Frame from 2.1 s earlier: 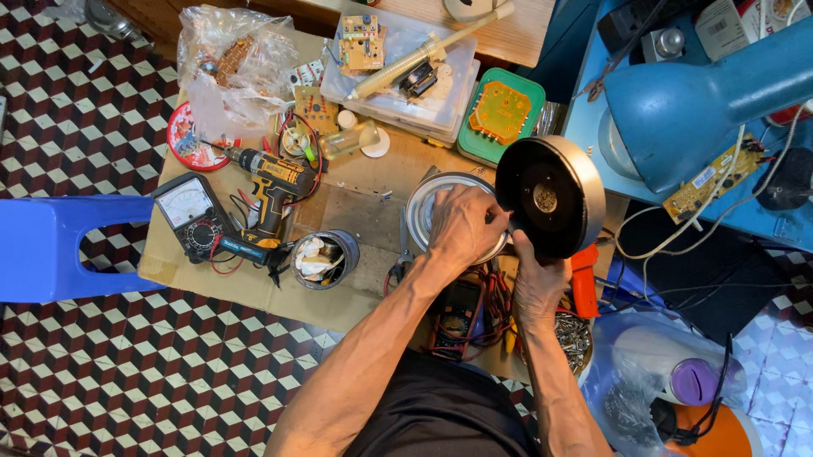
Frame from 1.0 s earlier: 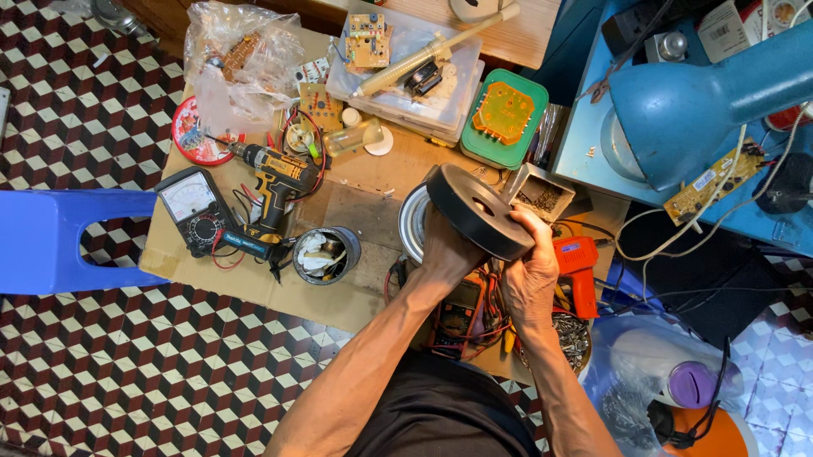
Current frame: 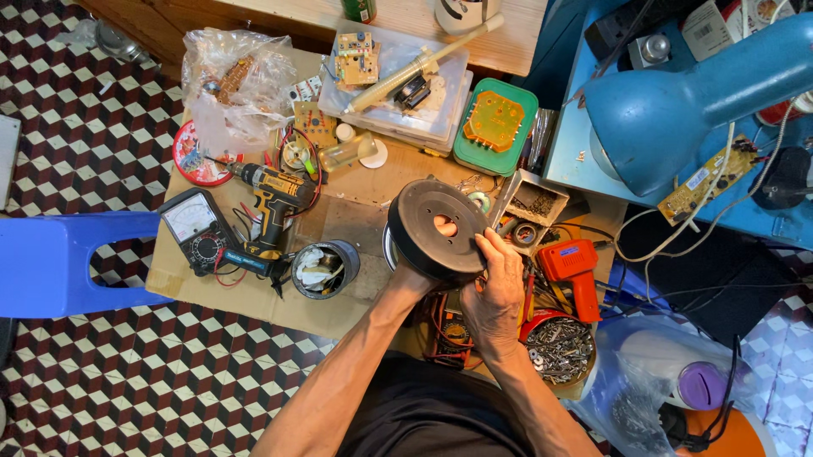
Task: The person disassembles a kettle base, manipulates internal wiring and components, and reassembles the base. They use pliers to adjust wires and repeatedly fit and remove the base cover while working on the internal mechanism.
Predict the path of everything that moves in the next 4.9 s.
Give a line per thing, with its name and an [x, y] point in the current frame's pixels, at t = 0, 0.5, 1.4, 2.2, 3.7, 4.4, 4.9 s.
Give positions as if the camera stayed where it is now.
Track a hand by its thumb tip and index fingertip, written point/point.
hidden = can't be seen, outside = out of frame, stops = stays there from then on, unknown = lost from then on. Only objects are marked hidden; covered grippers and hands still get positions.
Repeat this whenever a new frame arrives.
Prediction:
black round kettle base cover: [440, 230] [419, 226] [413, 223] [426, 246] [402, 201] [405, 210] [404, 230]
electric kettle with metal underside and black handle: [409, 251] hidden hidden hidden [444, 241] [452, 250] [457, 260]
left hand: [472, 241]/[473, 214] [447, 237]/[438, 202] [445, 227]/[430, 206] [450, 251]/[438, 228] [399, 245]/[403, 210] [409, 255]/[408, 221] [402, 282]/[407, 242]
right hand: [479, 272]/[482, 237] [459, 258]/[463, 225] [469, 235]/[467, 199] [462, 230]/[474, 204] [476, 209]/[471, 210] [489, 218]/[482, 212] [489, 229]/[480, 227]

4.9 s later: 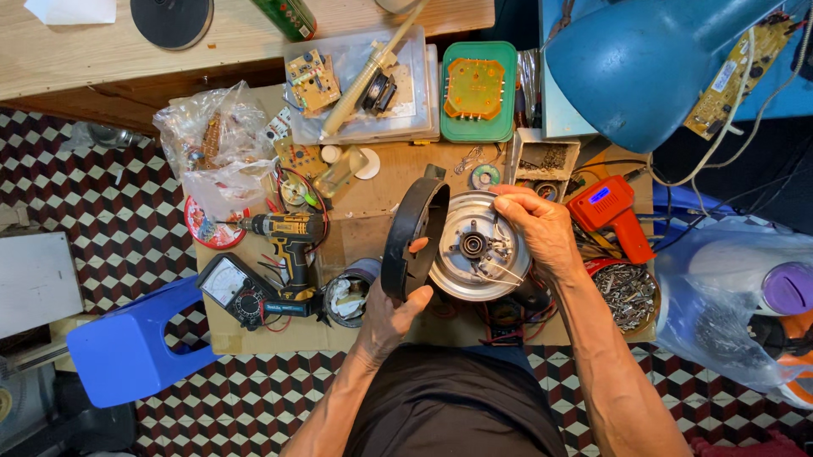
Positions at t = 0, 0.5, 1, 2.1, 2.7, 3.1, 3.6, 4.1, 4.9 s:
black round kettle base cover: [414, 239] [403, 248] [403, 247] [419, 243] [419, 239] [428, 227] [432, 223] [432, 221] [405, 199]
electric kettle with metal underside and black handle: [478, 246] [470, 253] [468, 253] [477, 251] [478, 250] [485, 242] [487, 238] [487, 237] [470, 224]
left hand: [426, 294]/[422, 247] [420, 297]/[411, 255] [421, 296]/[411, 255] [435, 296]/[421, 250] [435, 291]/[420, 242] [444, 280]/[432, 233] [447, 277]/[429, 225] [446, 276]/[428, 227] [422, 246]/[412, 211]
right hand: [502, 205]/[493, 204] [494, 215]/[485, 211] [488, 233]/[485, 228] [510, 240]/[514, 237] [512, 238]/[511, 229] [524, 236]/[522, 232] [517, 245]/[518, 238] [522, 242]/[522, 241] [507, 224]/[509, 224]

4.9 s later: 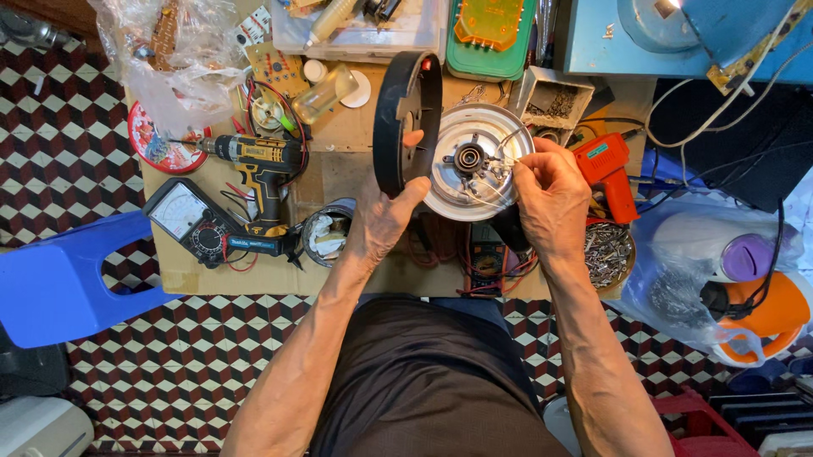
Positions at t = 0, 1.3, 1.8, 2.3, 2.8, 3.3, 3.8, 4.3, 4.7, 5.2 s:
black round kettle base cover: [408, 123] [478, 126] [488, 123] [495, 117] [505, 116] [519, 112] [522, 116] [433, 90] stops
electric kettle with metal underside and black handle: [475, 163] [488, 183] [486, 180] [487, 182] [486, 180] [495, 175] [494, 173] [495, 161] [500, 162] [508, 157]
left hand: [424, 181]/[414, 140] [452, 133]/[456, 95] [466, 128]/[468, 94] [480, 122]/[483, 87] [482, 118]/[492, 85] [503, 110]/[512, 80] [500, 113]/[509, 82] [470, 189]/[461, 171] [492, 196]/[473, 171] [492, 185]/[481, 159]
right hand: [518, 164]/[519, 165] [506, 197]/[512, 190] [504, 175]/[503, 156] [510, 171]/[513, 169] [504, 166]/[512, 162] [520, 166]/[528, 162] [513, 164]/[523, 158] [521, 166]/[526, 161] [528, 164]/[533, 159] [535, 161]/[540, 163]

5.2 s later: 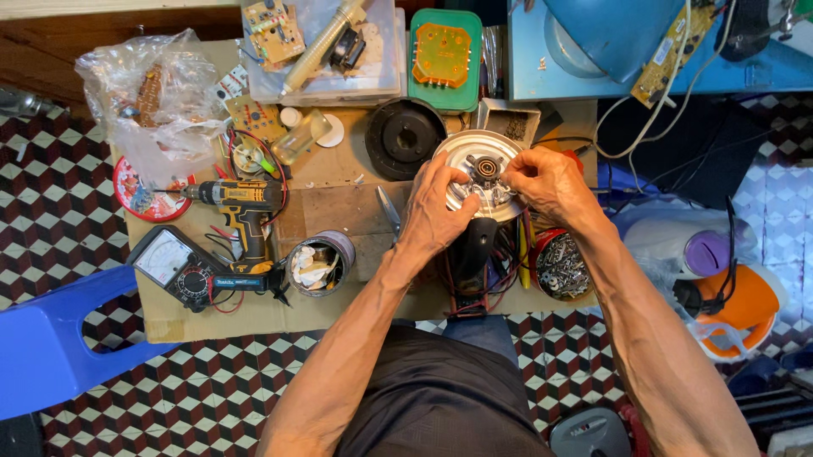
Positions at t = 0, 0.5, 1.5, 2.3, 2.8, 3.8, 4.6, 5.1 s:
electric kettle with metal underside and black handle: [483, 175] [481, 176] [469, 173] [466, 173] [461, 170] [470, 174] stops
red-handled needle-nose pliers: hidden hidden hidden hidden hidden [502, 222] [514, 213] [586, 182]
left hand: [473, 200]/[460, 178] [471, 199]/[462, 173] [473, 202]/[453, 186] [472, 207]/[442, 183] [473, 203]/[439, 178] [468, 205]/[466, 186] [467, 209]/[451, 185] [466, 211]/[449, 190]
right hand: [506, 176]/[511, 179] [505, 175]/[506, 172] [496, 164]/[491, 164] [489, 176]/[490, 173] [488, 171]/[494, 166] [504, 239]/[511, 216] [510, 221]/[508, 218] [579, 199]/[563, 186]

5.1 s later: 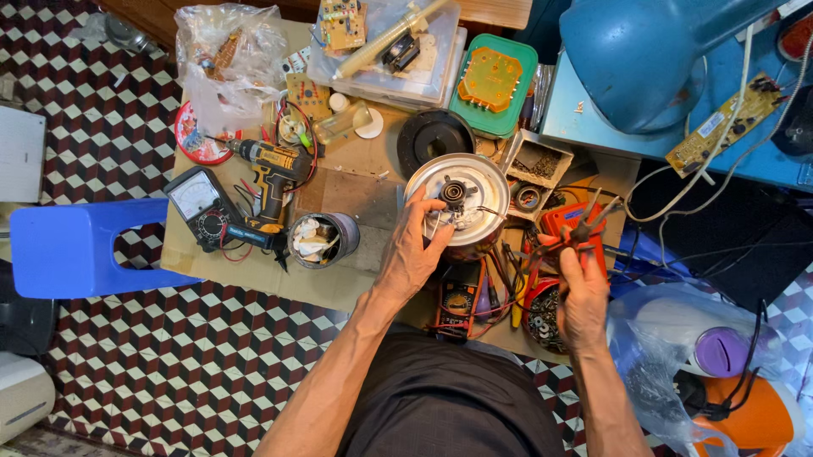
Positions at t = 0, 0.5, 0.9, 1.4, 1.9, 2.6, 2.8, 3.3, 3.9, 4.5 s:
electric kettle with metal underside and black handle: [457, 199] [453, 214] [453, 215] [451, 214] [446, 210] [447, 211] [447, 211] [447, 211] [454, 199] [441, 180]
red-handled needle-nose pliers: [579, 236] [498, 290] [497, 285] [496, 275] [498, 251] [490, 263] [488, 263] [476, 260] [485, 240] [504, 235]
left hand: [449, 231]/[439, 207] [449, 250]/[432, 215] [447, 252]/[430, 217] [447, 251]/[431, 215] [441, 245]/[423, 206] [440, 249]/[424, 207] [439, 249]/[423, 208] [440, 248]/[423, 207] [429, 222]/[398, 191] [414, 194]/[396, 166]
right hand: [566, 250]/[555, 234] [511, 301]/[499, 316] [512, 295]/[503, 310] [514, 282]/[504, 297] [509, 260]/[501, 273] [507, 265]/[497, 286] [506, 267]/[493, 285] [491, 266]/[477, 285] [500, 244]/[487, 255] [521, 248]/[505, 260]

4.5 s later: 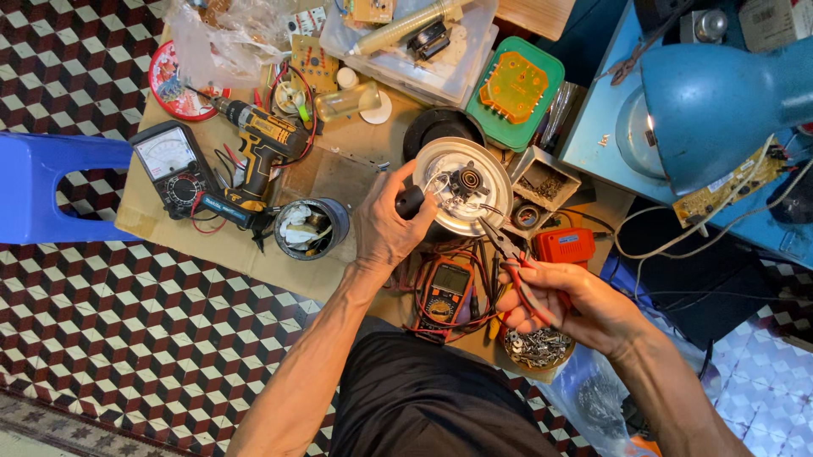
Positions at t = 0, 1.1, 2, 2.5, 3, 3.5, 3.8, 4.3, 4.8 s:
electric kettle with metal underside and black handle: [461, 188] [478, 187] [473, 182] [472, 182] stops
red-handled needle-nose pliers: [512, 255] [522, 233] [516, 215] stops
left hand: [431, 197]/[416, 163] [466, 204]/[442, 163] [455, 193]/[428, 156] [455, 193]/[431, 157] [448, 188]/[427, 154] [450, 196]/[428, 160] [453, 204]/[427, 168] stops
right hand: [527, 272]/[507, 279] [539, 256]/[537, 228] [544, 238]/[522, 201] [524, 234]/[525, 204] [519, 233]/[537, 221] [524, 223]/[530, 208] [527, 237]/[536, 206] stops

